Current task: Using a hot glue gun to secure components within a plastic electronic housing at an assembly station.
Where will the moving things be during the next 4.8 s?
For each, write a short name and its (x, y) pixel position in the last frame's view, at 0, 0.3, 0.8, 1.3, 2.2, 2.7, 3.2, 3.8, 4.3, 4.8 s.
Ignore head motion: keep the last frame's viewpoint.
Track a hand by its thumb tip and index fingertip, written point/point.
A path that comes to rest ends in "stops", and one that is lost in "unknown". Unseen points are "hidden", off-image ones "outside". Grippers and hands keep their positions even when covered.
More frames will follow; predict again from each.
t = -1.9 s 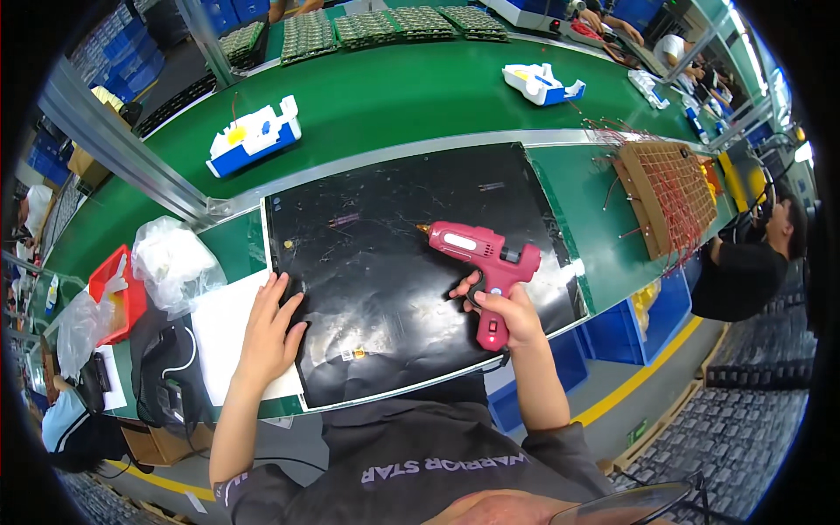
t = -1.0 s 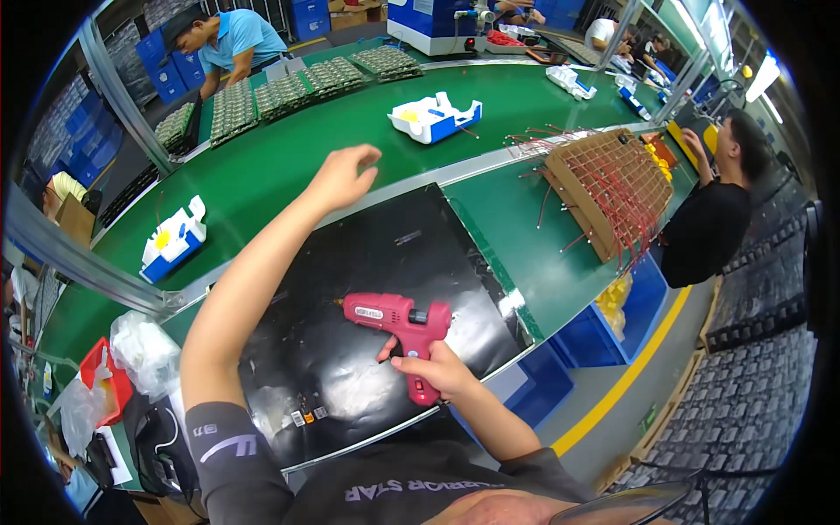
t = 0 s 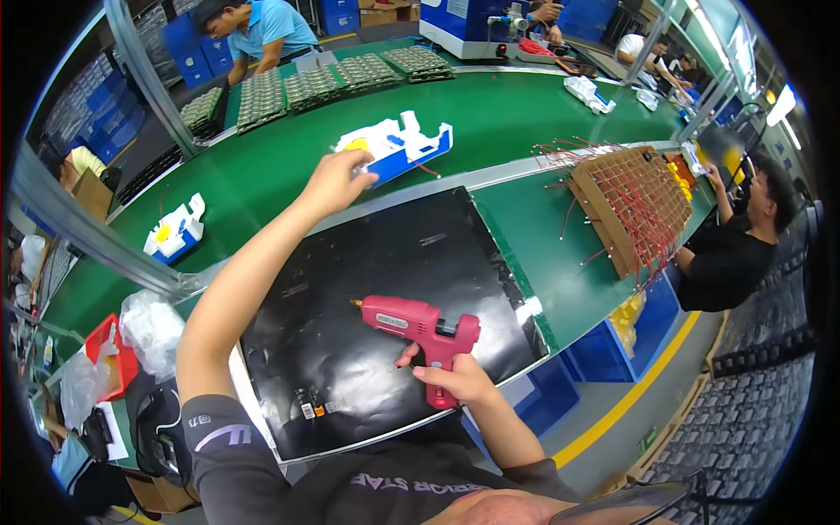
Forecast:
pink hot glue gun: (428, 329) (436, 356) (450, 346) (456, 349) (405, 356) (406, 356) stops
white and blue plastic housing with yellow component and red wire: (394, 148) (335, 247) (336, 336) (347, 339) (362, 354) stops
left hand: (372, 180)/(368, 164) (322, 299)/(315, 278) (342, 399)/(339, 380) (327, 315)/(329, 305) (331, 310)/(341, 310) stops
right hand: (416, 375)/(408, 352) (434, 407)/(421, 385) (447, 404)/(438, 376) (457, 407)/(446, 377) (406, 400)/(399, 378) (405, 396)/(404, 377) (407, 396)/(408, 380) stops

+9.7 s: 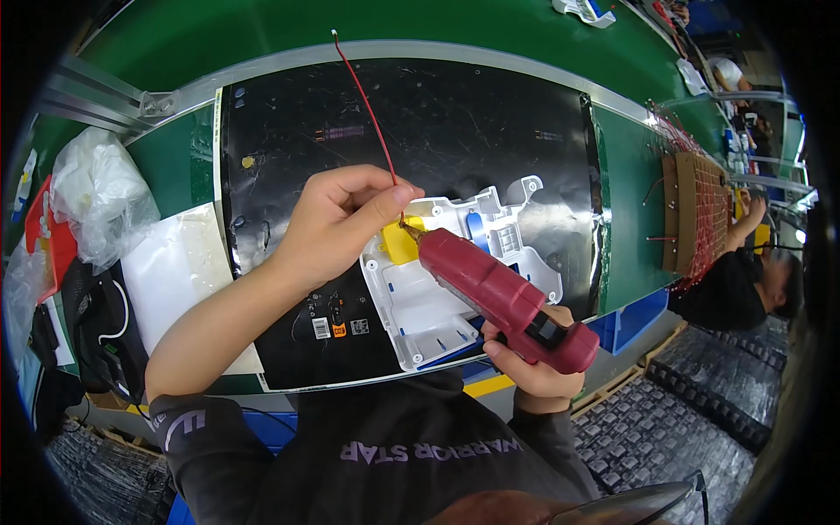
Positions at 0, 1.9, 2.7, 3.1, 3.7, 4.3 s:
pink hot glue gun: (505, 297) (539, 298) (532, 306) stops
white and blue plastic housing with yellow component and red wire: (454, 272) (457, 279) (478, 315) (482, 313) (543, 315) (587, 268)
left hand: (405, 193)/(413, 198) (411, 195)/(416, 195) (412, 189)/(421, 188) (411, 193)/(419, 191) (409, 153)/(415, 158) (426, 117)/(433, 116)
right hand: (491, 348)/(497, 322) (509, 364)/(517, 326) (509, 366)/(511, 339) (508, 366)/(510, 340) (516, 375)/(516, 340) (510, 365)/(511, 335)

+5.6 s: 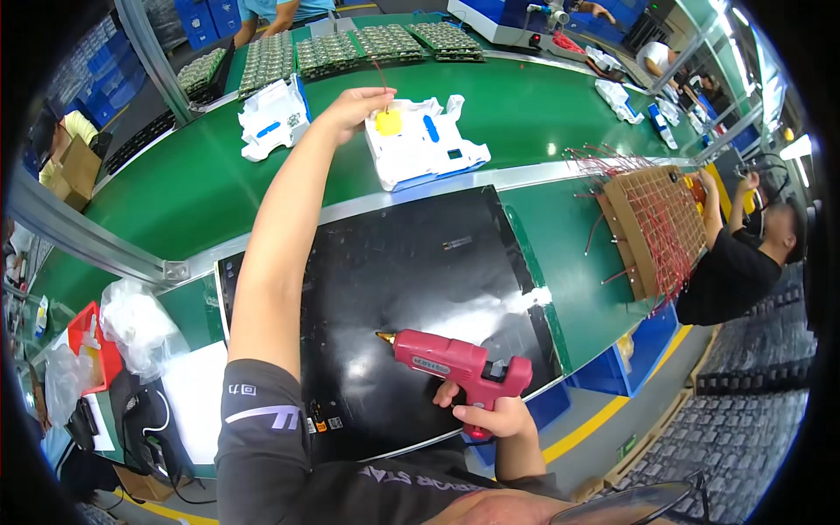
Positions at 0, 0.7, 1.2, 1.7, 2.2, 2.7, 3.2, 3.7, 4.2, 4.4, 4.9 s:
pink hot glue gun: hidden (459, 358) (454, 351) (454, 348) (453, 345) stops
white and blue plastic housing with yellow component and red wire: (423, 142) (397, 142) (352, 137) (216, 200) stops
left hand: (391, 101)/(393, 96) (353, 153)/(342, 132) (330, 162)/(322, 139) (299, 232)/(282, 198) (316, 383)/(312, 347) (320, 387)/(322, 368) (324, 386)/(327, 370) (321, 384)/(324, 372) (323, 381)/(327, 370) (325, 381)/(328, 369) (329, 410)/(331, 396)

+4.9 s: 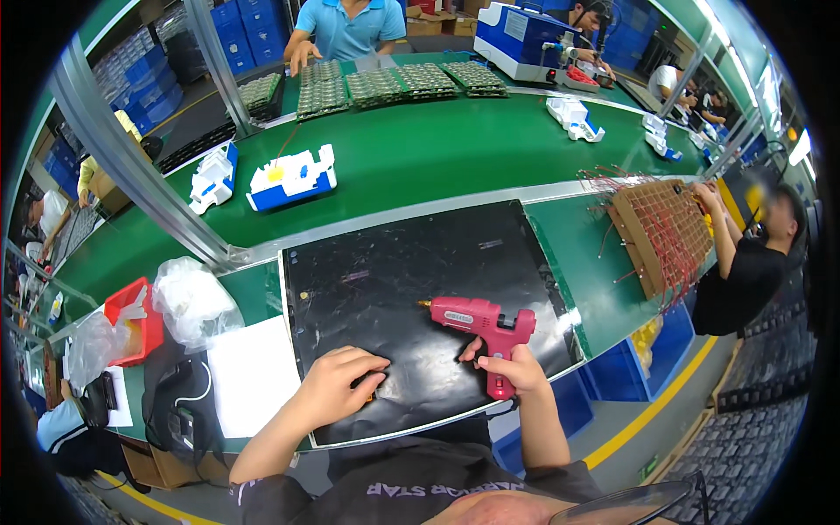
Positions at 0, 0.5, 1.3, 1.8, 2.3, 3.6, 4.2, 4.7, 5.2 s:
left hand: (380, 375)/(384, 363) (248, 491)/(324, 475) outside unknown

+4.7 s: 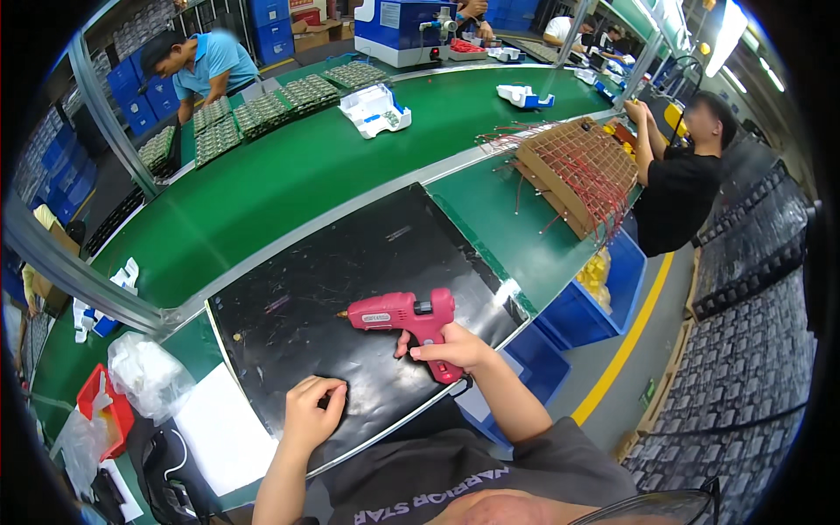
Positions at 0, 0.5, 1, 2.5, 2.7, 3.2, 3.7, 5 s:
pink hot glue gun: (413, 318) (412, 316) (415, 309) (365, 263) (362, 267) stops
left hand: (341, 387)/(340, 387) (347, 392)/(346, 388) (352, 389)/(351, 388) (357, 394)/(355, 381) (357, 395)/(356, 383) (352, 391)/(350, 378) (361, 409)/(360, 391) (347, 455)/(340, 440)
right hand: (412, 354)/(401, 336) (414, 353)/(400, 333) (419, 349)/(409, 335) (382, 288)/(367, 285) (380, 292)/(366, 288) (378, 295)/(364, 290) (375, 295)/(360, 289) (369, 303)/(356, 295)

